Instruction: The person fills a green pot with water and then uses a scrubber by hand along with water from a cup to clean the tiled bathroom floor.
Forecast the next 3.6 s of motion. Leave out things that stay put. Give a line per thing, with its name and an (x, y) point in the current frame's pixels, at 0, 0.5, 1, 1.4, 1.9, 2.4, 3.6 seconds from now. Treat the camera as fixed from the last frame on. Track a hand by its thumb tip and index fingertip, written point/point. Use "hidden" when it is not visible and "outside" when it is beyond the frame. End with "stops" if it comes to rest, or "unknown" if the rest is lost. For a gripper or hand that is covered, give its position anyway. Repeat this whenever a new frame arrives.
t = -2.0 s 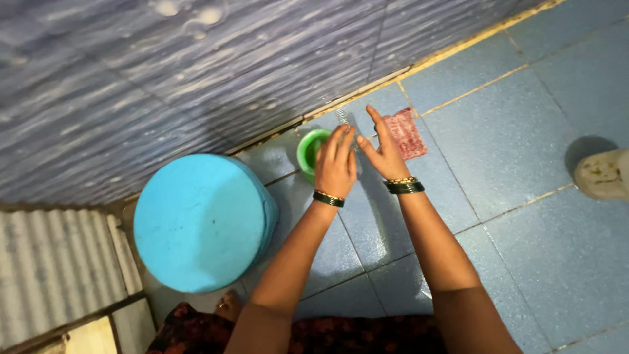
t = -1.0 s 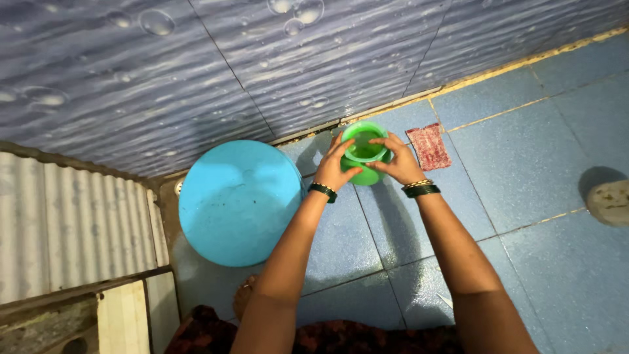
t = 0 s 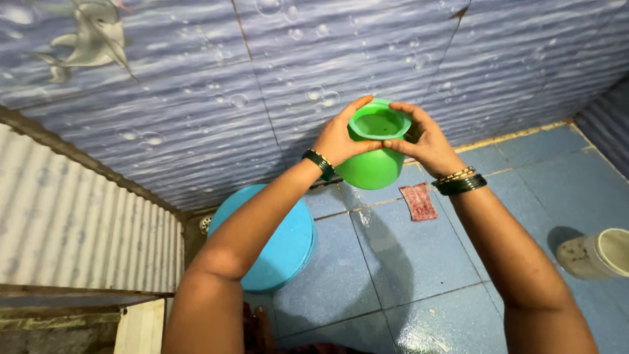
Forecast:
green plastic pot: (374, 146) (349, 93) (320, 45) (309, 22) outside outside (349, 10)
left hand: (381, 145)/(370, 95) (369, 100)/(351, 42) (363, 55)/(344, 40) (359, 29)/(338, 21) outside outside (400, 26)/(384, 15)
right hand: (389, 145)/(391, 108) (371, 102)/(392, 33) outside outside outside outside outside

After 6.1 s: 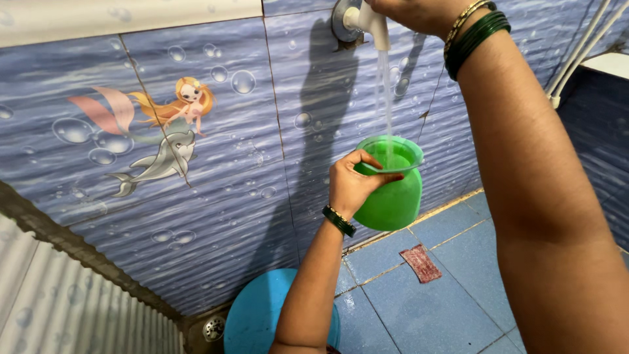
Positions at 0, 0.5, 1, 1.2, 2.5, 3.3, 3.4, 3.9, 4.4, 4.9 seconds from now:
green plastic pot: (389, 184) (389, 183) (389, 183) (390, 181) (394, 184) (394, 185) (395, 185) (398, 184) (400, 183) (415, 190)
left hand: (397, 175)/(380, 169) (398, 174)/(379, 169) (400, 174)/(381, 168) (401, 172)/(382, 166) (403, 171)/(383, 166) (404, 172)/(386, 166) (404, 172)/(386, 167) (407, 173)/(388, 166) (411, 174)/(390, 167) (428, 183)/(407, 176)

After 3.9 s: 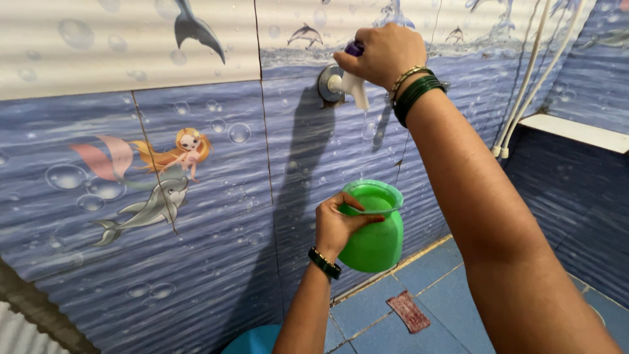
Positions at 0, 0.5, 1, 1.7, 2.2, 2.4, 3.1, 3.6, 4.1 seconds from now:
green plastic pot: (372, 227) (374, 226) (388, 232) (491, 294) outside outside outside outside outside
purple tap knob: (355, 49) (364, 51) (359, 66) (359, 66) hidden hidden hidden hidden hidden
left hand: (379, 217)/(363, 212) (383, 217)/(364, 213) (399, 224)/(380, 219) (504, 290)/(480, 277) outside/(559, 352) outside outside outside outside
right hand: (337, 54)/(366, 56) (343, 50)/(374, 44) (401, 122)/(422, 108) (552, 211)/(509, 210) outside/(618, 306) outside outside outside outside

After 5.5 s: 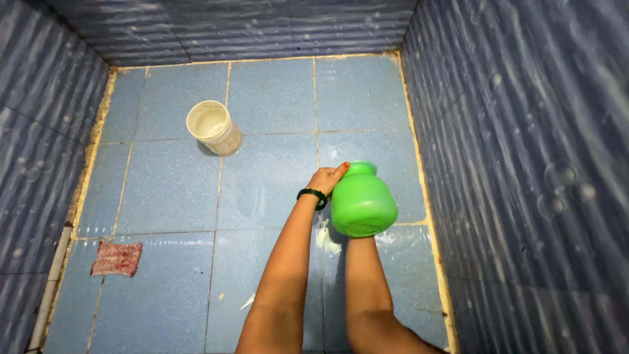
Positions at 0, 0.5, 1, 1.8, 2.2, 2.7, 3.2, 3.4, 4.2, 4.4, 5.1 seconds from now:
green plastic pot: (363, 201) (288, 209) (263, 230) (184, 253) (163, 263) (143, 239) (146, 235) (151, 233) (66, 269) outside outside
white plastic cup: (214, 128) (214, 128) (214, 128) (214, 128) (214, 128) (214, 128) (265, 170) (326, 192) (233, 309) stops
left hand: (348, 164)/(341, 185) (283, 187)/(279, 184) (226, 211)/(220, 197) (175, 243)/(173, 230) (154, 251)/(158, 240) (143, 241)/(136, 238) (149, 237)/(141, 234) (153, 238)/(146, 232) (54, 272)/(36, 236) outside outside
right hand: (362, 177)/(350, 170) (313, 191)/(299, 165) (281, 202)/(269, 199) (180, 233)/(174, 235) (155, 250)/(148, 222) (196, 178)/(194, 173) (249, 188)/(256, 184) (291, 200)/(300, 195) (62, 269)/(73, 258) outside/(9, 281) outside

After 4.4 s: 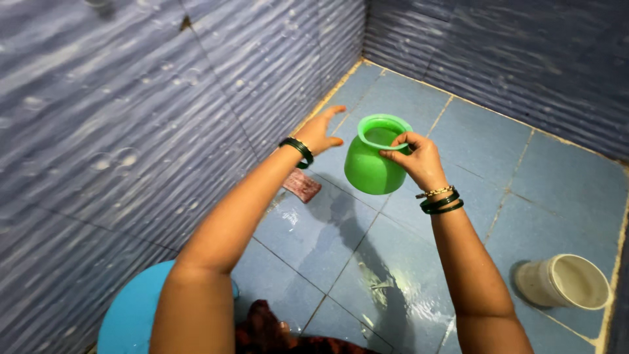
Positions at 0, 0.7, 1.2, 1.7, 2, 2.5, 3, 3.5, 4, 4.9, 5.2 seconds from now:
green plastic pot: (378, 155) (307, 129) (320, 111) (329, 48) outside outside outside outside outside outside outside
left hand: (342, 144)/(343, 108) (270, 132)/(255, 89) (304, 115)/(289, 79) (313, 37)/(309, 18) outside outside outside outside outside outside outside
right hand: (384, 153)/(392, 150) (310, 125)/(319, 116) (323, 107)/(331, 99) (337, 49)/(346, 36) outside outside outside outside outside outside outside

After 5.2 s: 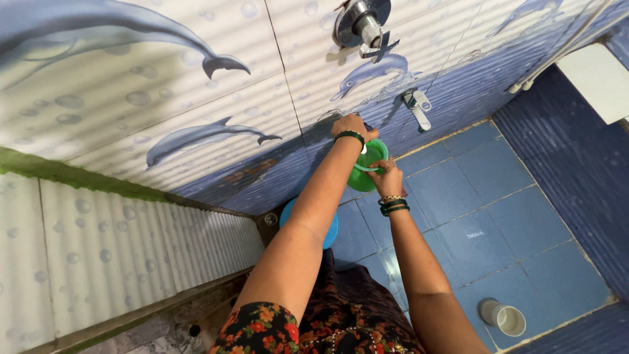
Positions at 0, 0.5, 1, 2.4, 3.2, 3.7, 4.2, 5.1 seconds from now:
left hand: (377, 133)/(356, 132) (377, 133)/(358, 131) (377, 130)/(370, 123) (376, 138)/(359, 122) (377, 133)/(361, 118) (382, 133)/(360, 118) (378, 134)/(361, 120) (368, 135)/(372, 130)

